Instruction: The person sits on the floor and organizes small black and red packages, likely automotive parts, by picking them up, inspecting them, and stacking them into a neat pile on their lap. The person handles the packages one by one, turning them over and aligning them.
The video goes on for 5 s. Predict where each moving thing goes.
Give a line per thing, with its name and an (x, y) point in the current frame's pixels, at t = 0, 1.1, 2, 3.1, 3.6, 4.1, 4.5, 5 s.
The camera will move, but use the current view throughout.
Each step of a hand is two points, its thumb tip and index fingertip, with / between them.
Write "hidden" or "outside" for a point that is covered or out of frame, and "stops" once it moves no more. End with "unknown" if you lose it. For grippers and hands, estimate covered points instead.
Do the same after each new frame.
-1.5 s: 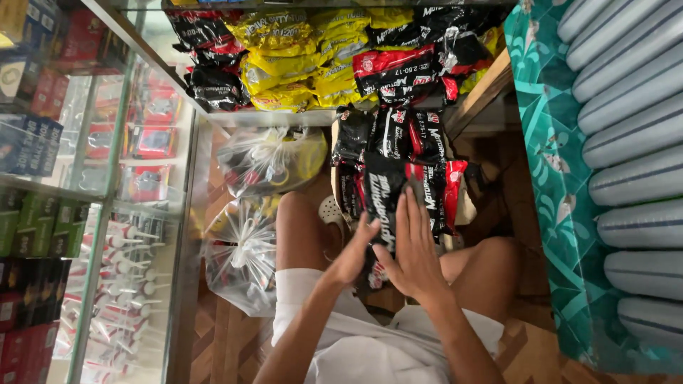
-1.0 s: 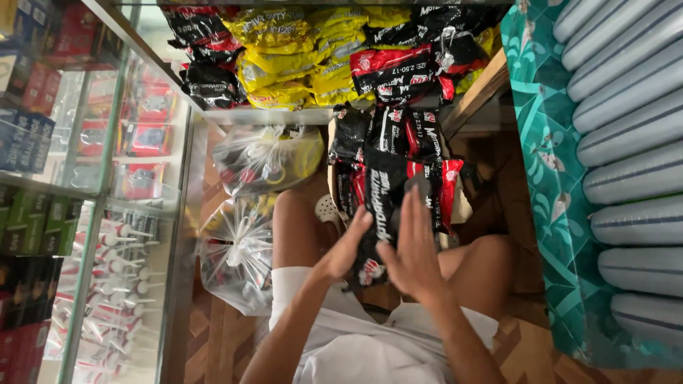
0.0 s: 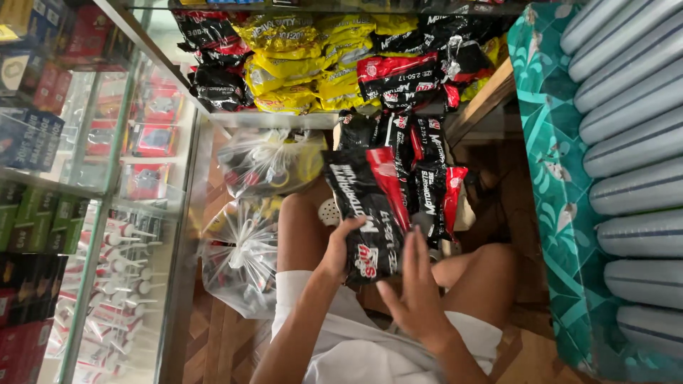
black and red Motorparts tube package: (370, 211) (373, 204) (426, 184) (395, 210) (417, 230) (403, 250) (393, 254) (370, 211)
small grey wiping cloth: (422, 225) (389, 220) (431, 254) (445, 211) (475, 189) hidden hidden hidden
left hand: (359, 216)/(380, 219) (365, 230)/(361, 200) (431, 240)/(389, 180) (364, 228)/(401, 223) (391, 266)/(408, 240) (399, 274)/(410, 244) (394, 269)/(405, 249) (359, 233)/(378, 228)
right hand: (379, 283)/(410, 234) (366, 269)/(377, 231) (412, 265)/(429, 233) (404, 269)/(439, 214) (447, 239)/(472, 183) (416, 224)/(426, 180) (411, 218)/(412, 186) (372, 281)/(376, 239)

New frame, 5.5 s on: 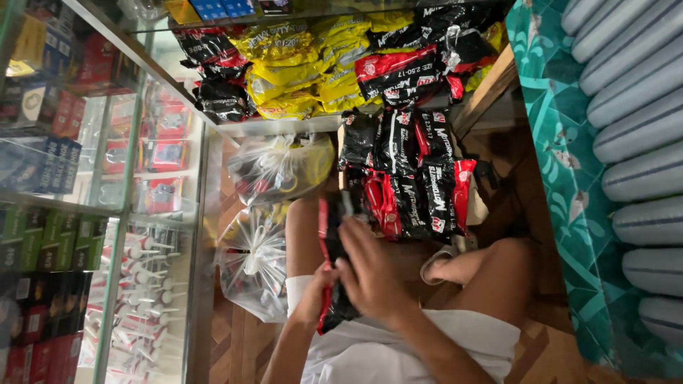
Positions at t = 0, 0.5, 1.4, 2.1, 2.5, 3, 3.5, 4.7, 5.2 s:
black and red Motorparts tube package: (336, 259) (346, 238) (365, 208) (361, 192) (363, 191) (364, 197) (361, 197) hidden hidden
black and red Sun tube package: (360, 139) (360, 139) (360, 139) (360, 139) (360, 139) (360, 139) (356, 134) (371, 187) (361, 202)
small grey wiping cloth: (350, 207) (361, 204) hidden hidden hidden (379, 185) hidden (409, 234) (385, 200)
left hand: (331, 270)/(343, 259) (337, 251)/(354, 241) (370, 215)/(347, 213) (369, 205)/(333, 201) (372, 201)/(340, 193) (362, 192)/(335, 185) (335, 178)/(336, 176) (361, 199)/(359, 188) (350, 229)/(344, 200)
right hand: (337, 264)/(345, 226) (357, 269)/(370, 222) (377, 231)/(382, 222) (381, 221)/(379, 218) (377, 221)/(375, 220) (383, 182)/(377, 175) (355, 158)/(383, 154) (400, 218)/(409, 198) (351, 249)/(363, 210)

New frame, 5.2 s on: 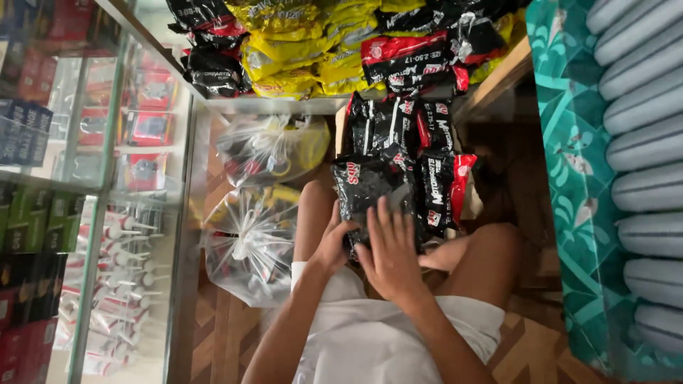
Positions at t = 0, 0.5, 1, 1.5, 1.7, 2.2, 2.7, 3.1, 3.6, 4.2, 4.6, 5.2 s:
black and red Sun tube package: (374, 199) (363, 204) (378, 207) (378, 203) (384, 205) (395, 199) (385, 188) (389, 184) (403, 192) (404, 200) (407, 205) (412, 195)
small grey wiping cloth: (397, 198) (406, 207) (422, 212) (453, 201) (449, 214) (418, 218) (410, 227) (440, 224) (481, 192) (466, 212) (480, 203) (438, 220)
left hand: (357, 225)/(351, 194) (355, 214)/(349, 195) (373, 219)/(361, 195) (375, 215)/(364, 194) (385, 217)/(368, 190) (383, 217)/(367, 198) (366, 205)/(362, 186) (388, 207)/(371, 182) (411, 231)/(374, 193) (406, 233)/(370, 201) (401, 234)/(373, 205) (391, 214)/(376, 188)
right hand: (358, 245)/(374, 207) (364, 250)/(395, 207) (391, 244)/(408, 214) (399, 243)/(433, 205) (407, 246)/(439, 214) (367, 276)/(396, 233) (365, 292)/(399, 246) (393, 292)/(428, 240) (426, 251)/(469, 204) (402, 276)/(449, 223) (408, 262)/(459, 212) (380, 290)/(420, 232)

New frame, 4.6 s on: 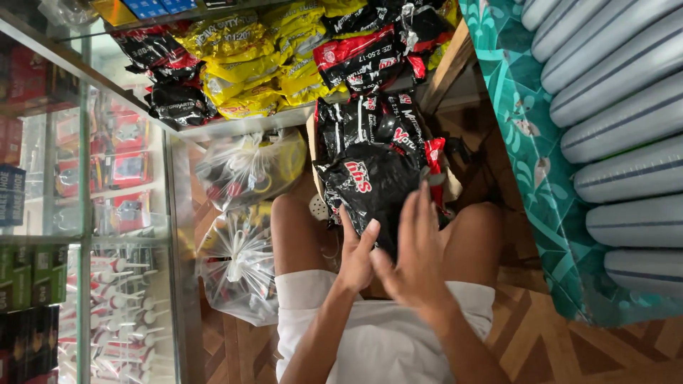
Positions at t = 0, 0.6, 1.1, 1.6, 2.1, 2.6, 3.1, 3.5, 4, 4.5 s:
black and red Sun tube package: (376, 195) (379, 185) (386, 196) (399, 198) (390, 203) (399, 205) (383, 192) (380, 191) (378, 220) (370, 217)
small grey wiping cloth: (430, 179) (398, 203) (427, 160) (425, 153) (416, 164) (426, 161) (392, 209) (434, 182) (437, 181) (441, 180)
left hand: (373, 224)/(344, 202) (359, 207)/(343, 185) (359, 210)/(348, 188) (383, 207)/(386, 188) (378, 212)/(380, 192) (390, 218)/(376, 194) (345, 190)/(352, 176) (378, 224)/(344, 182) (373, 248)/(353, 200) (355, 252)/(339, 197)
right hand: (373, 248)/(415, 192) (355, 280)/(383, 218) (381, 236)/(417, 172) (377, 234)/(413, 174) (373, 229)/(394, 178) (379, 228)/(409, 170) (356, 283)/(376, 230) (388, 238)/(413, 176) (382, 184)/(389, 147) (468, 182)/(468, 167)

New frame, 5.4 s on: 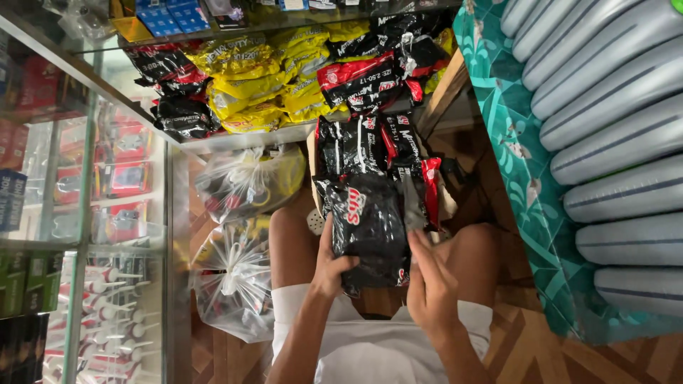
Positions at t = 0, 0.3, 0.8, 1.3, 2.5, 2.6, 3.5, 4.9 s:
black and red Sun tube package: (368, 229) (368, 224) (378, 234) (370, 206) (421, 212) (425, 211) (357, 208) (374, 218)
small grey wiping cloth: (414, 211) (446, 277) (418, 254) (408, 206) hidden hidden (412, 221) (399, 229)
left hand: (352, 262)/(336, 211) (360, 245)/(335, 209) (371, 250)/(361, 222) (365, 221)/(348, 196) (388, 242)/(365, 179) (417, 259)/(380, 184) (341, 227)/(360, 214) (366, 250)/(386, 230)
right hand: (421, 261)/(414, 233) (453, 274)/(442, 263) (430, 258)/(420, 242) (395, 266)/(392, 237) (435, 248)/(426, 215) (424, 247)/(424, 220) (383, 287)/(414, 222) (371, 306)/(388, 236)

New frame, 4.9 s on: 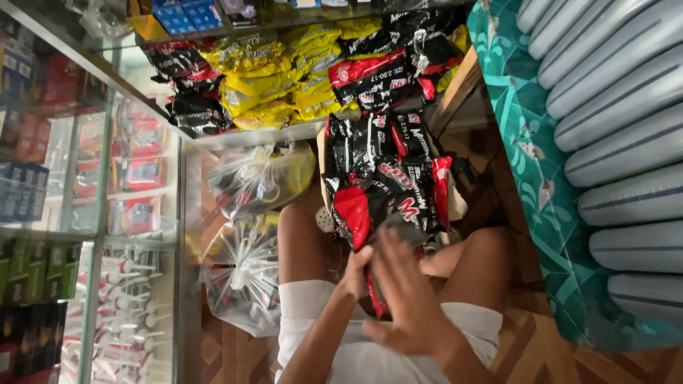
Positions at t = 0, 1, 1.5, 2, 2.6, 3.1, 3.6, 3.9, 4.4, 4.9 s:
black and red Sun tube package: (376, 219) (375, 258) (379, 270) (359, 230) (364, 252) (355, 236) (364, 244) (354, 245) (339, 222) (325, 177)
small grey wiping cloth: (400, 230) (402, 218) (388, 234) (363, 258) (385, 209) (407, 235) (416, 241) (398, 234) (357, 229) (388, 173)
left hand: (367, 251)/(388, 232) (354, 261)/(381, 251) (382, 260)/(389, 241) (332, 240)/(355, 237) (353, 248)/(369, 258) (328, 238)/(362, 224) (371, 249)/(368, 230) (355, 244)/(356, 235) (339, 217)/(328, 203) (324, 172)/(317, 166)
right hand: (371, 307)/(389, 237) (387, 241)/(396, 198) (371, 248)/(393, 202) (352, 310)/(367, 253) (361, 254)/(391, 197) (381, 284)/(407, 241) (395, 278)/(397, 251) (393, 256)/(395, 241) (343, 268)/(364, 223) (376, 175)/(386, 175)

